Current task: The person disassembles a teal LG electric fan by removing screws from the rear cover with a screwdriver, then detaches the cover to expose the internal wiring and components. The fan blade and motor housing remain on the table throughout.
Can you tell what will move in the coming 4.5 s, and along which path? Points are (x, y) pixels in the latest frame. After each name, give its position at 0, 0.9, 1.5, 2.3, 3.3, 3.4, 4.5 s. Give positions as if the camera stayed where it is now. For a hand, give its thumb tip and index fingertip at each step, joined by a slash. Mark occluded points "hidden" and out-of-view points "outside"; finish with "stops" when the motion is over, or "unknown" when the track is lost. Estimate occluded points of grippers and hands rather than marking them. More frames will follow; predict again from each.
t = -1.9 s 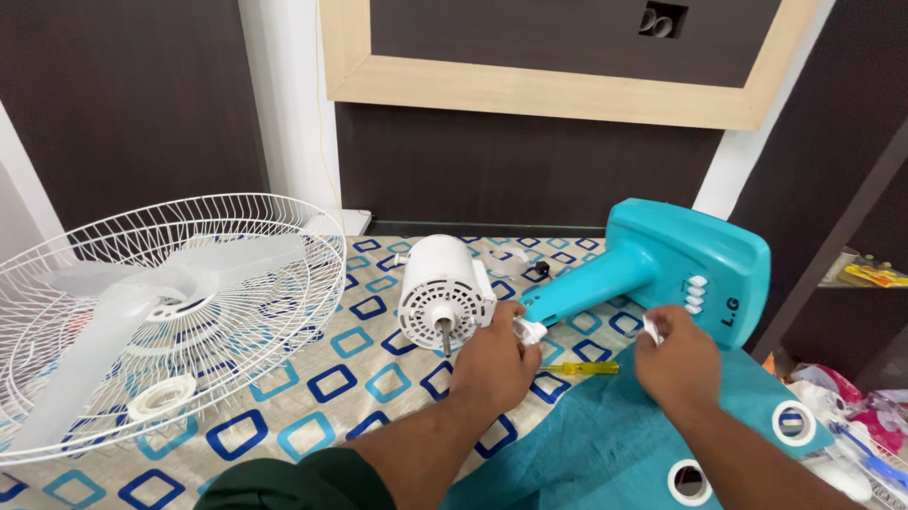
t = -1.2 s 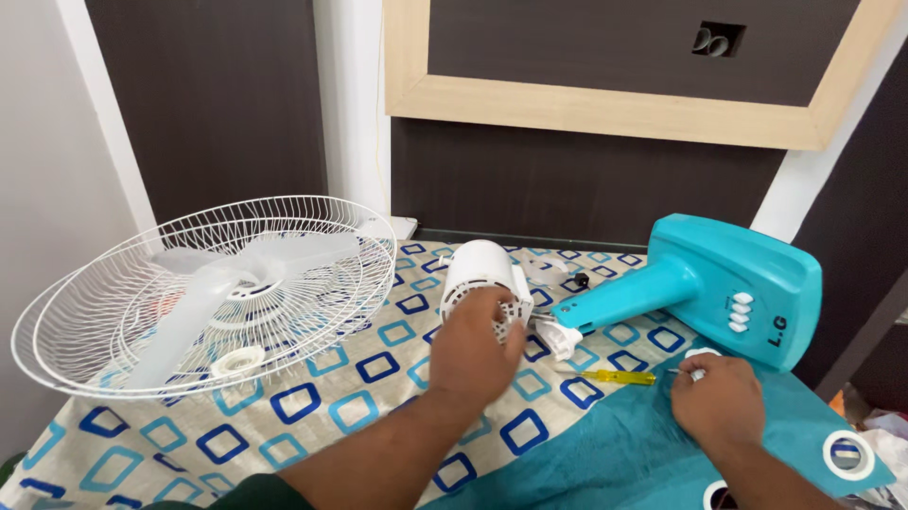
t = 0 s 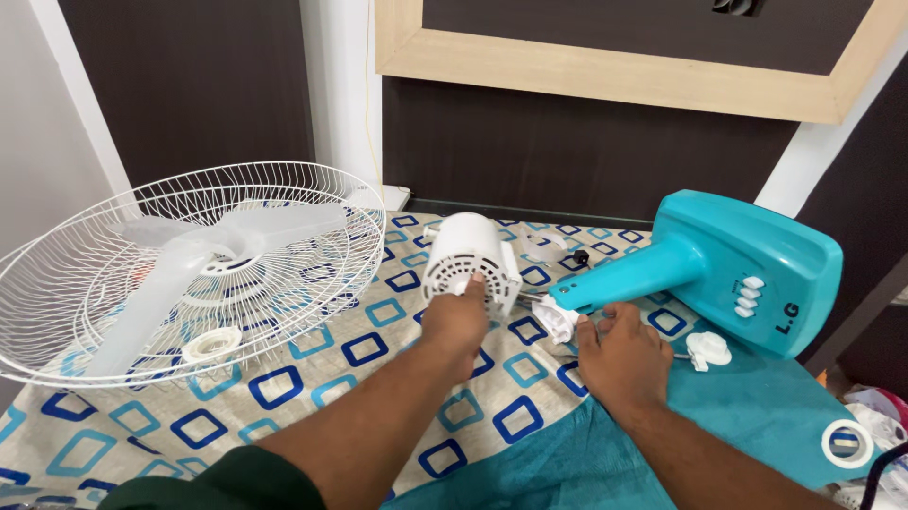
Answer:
teal fan base with stand: (717, 269) (717, 269) (717, 269) (713, 256) (624, 215) (635, 215) (626, 220)
white plastic neck joint: (555, 319) (555, 319) (565, 321) (578, 290) (546, 287) (551, 291) (541, 298)
white fan motor: (470, 264) (444, 265) stops
left hand: (477, 275)/(479, 304) (476, 317)/(475, 333) (570, 351)/(547, 286) (592, 312)/(561, 264) (550, 290)/(538, 275) (555, 294)/(548, 279) (527, 289)/(547, 286)
right hand: (582, 324)/(609, 313) (586, 327)/(590, 331) (585, 345)/(584, 335) (595, 342)/(599, 319) (592, 340)/(601, 321) (593, 340)/(602, 321) (593, 258)/(574, 267)

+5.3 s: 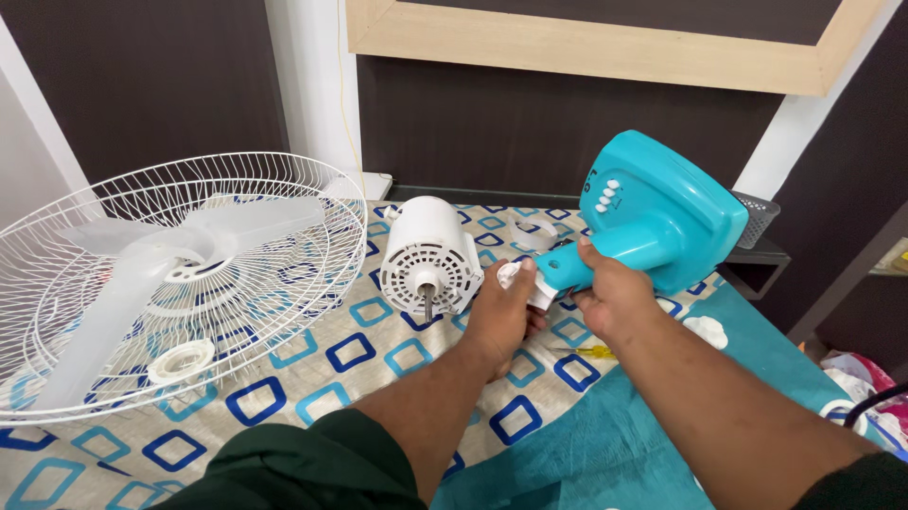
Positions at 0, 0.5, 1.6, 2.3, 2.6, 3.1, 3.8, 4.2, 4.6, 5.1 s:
teal fan base with stand: (650, 224) (649, 222) (648, 224) (655, 208) (659, 208) (667, 206) stops
yellow screwdriver: (590, 351) (590, 351) (588, 285) (583, 236) (579, 229) (570, 237) (573, 240) (568, 237) (573, 238) (574, 233)
white plastic neck joint: (525, 282) (522, 281) (521, 300) stops
left hand: (529, 263)/(515, 263) (544, 279)/(524, 272) (547, 310)/(529, 296) stops
right hand: (585, 242)/(593, 249) (591, 250)/(585, 261) (602, 300)/(604, 291) (573, 231)/(585, 211) (559, 233)/(587, 192) (572, 211)/(567, 185) (576, 215)/(581, 187) (573, 217)/(575, 188) (579, 212)/(581, 185) (580, 209)/(572, 181)

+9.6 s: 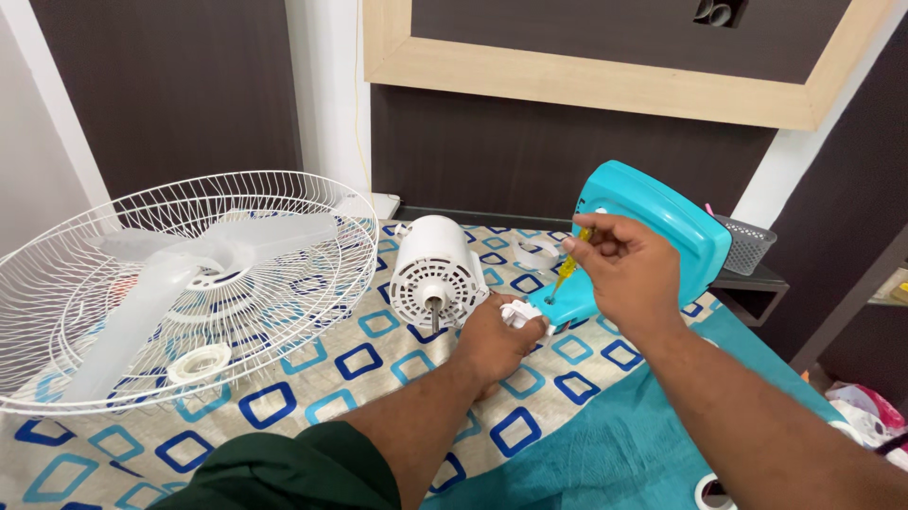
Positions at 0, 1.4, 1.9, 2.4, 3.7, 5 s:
teal fan base with stand: (660, 227) (662, 233) (663, 233) (661, 233) (635, 239) (682, 267)
yellow screwdriver: (569, 262) (575, 261) (574, 262) (574, 266) (623, 274) (625, 370)
white plastic neck joint: (522, 315) (523, 314) (524, 316) (522, 315) (522, 315) (541, 337)
left hand: (547, 325)/(527, 308) (547, 325)/(527, 312) (547, 326)/(527, 313) (547, 326)/(528, 312) (547, 328)/(529, 312) (550, 360)/(545, 312)
right hand: (567, 242)/(574, 220) (586, 240)/(592, 213) (584, 241)/(589, 218) (574, 250)/(584, 228) (637, 252)/(653, 229) (621, 280)/(596, 322)

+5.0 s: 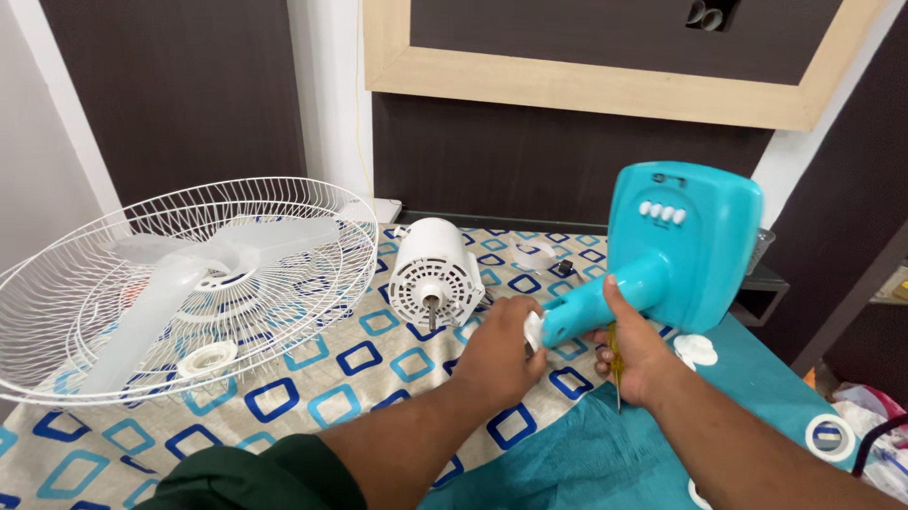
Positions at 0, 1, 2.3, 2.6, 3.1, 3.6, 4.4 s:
teal fan base with stand: (667, 262) (692, 281) (684, 278) (684, 279) (680, 283) (683, 282) (686, 279)
left hand: (543, 353)/(537, 307) (532, 363)/(538, 320) (522, 294)/(542, 314) (523, 296)/(541, 313) (538, 309)/(542, 317) (557, 351)/(496, 303) (531, 306)/(540, 314)
right hand: (611, 276)/(589, 317) (605, 295)/(591, 316) (614, 293)/(592, 306) (609, 292)/(586, 308) (599, 294)/(583, 310) (597, 292)/(586, 309) (605, 288)/(585, 309)

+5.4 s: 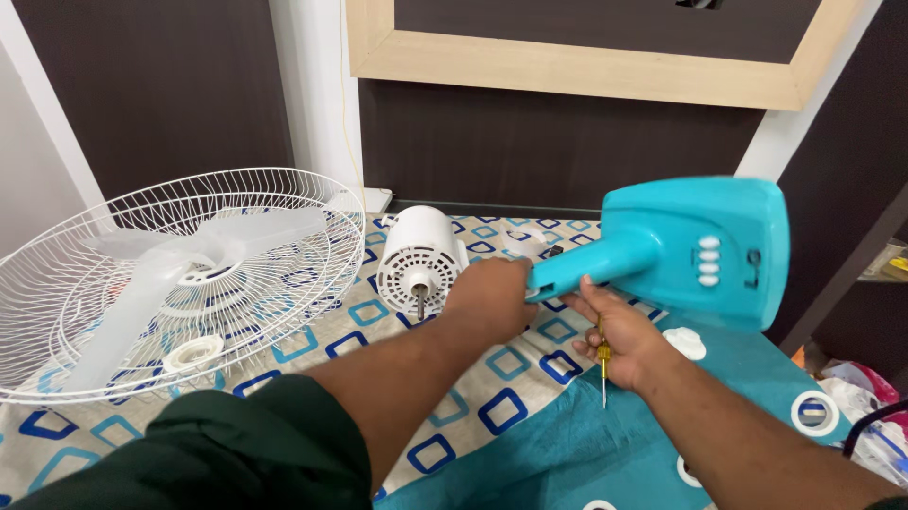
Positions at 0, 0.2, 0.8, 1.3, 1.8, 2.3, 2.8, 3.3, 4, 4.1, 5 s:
teal fan base with stand: (670, 252) (650, 219) (628, 224) (651, 239) (655, 240) (659, 245) (633, 241) (581, 237) stops
yellow screwdriver: (603, 360) (603, 357) (604, 346) (605, 342) (608, 343) (607, 342) (599, 362) (593, 370) (595, 373) (589, 369) (503, 331)
white plastic neck joint: (526, 278) (528, 270) (512, 292) (512, 306) (511, 299) (499, 298) (449, 294) (317, 239) (256, 313) (255, 312) (214, 331)
left hand: (531, 311)/(522, 281) (542, 293)/(519, 282) (533, 260)/(517, 284) (537, 282)/(524, 298) (524, 334)/(510, 264) (508, 330)/(487, 270) (476, 317)/(438, 260) (362, 263)/(298, 202) (275, 296)/(231, 273) (272, 295)/(225, 275) (476, 339)/(453, 303)
right hand: (585, 277)/(572, 286) (587, 280)/(584, 278) (607, 266)/(574, 289) (599, 264)/(581, 290) (603, 265)/(584, 290) (603, 265)/(581, 291) (584, 277)/(580, 299) (560, 305)/(561, 316) (573, 298)/(574, 304) (580, 298)/(577, 302) (510, 306)/(510, 311)

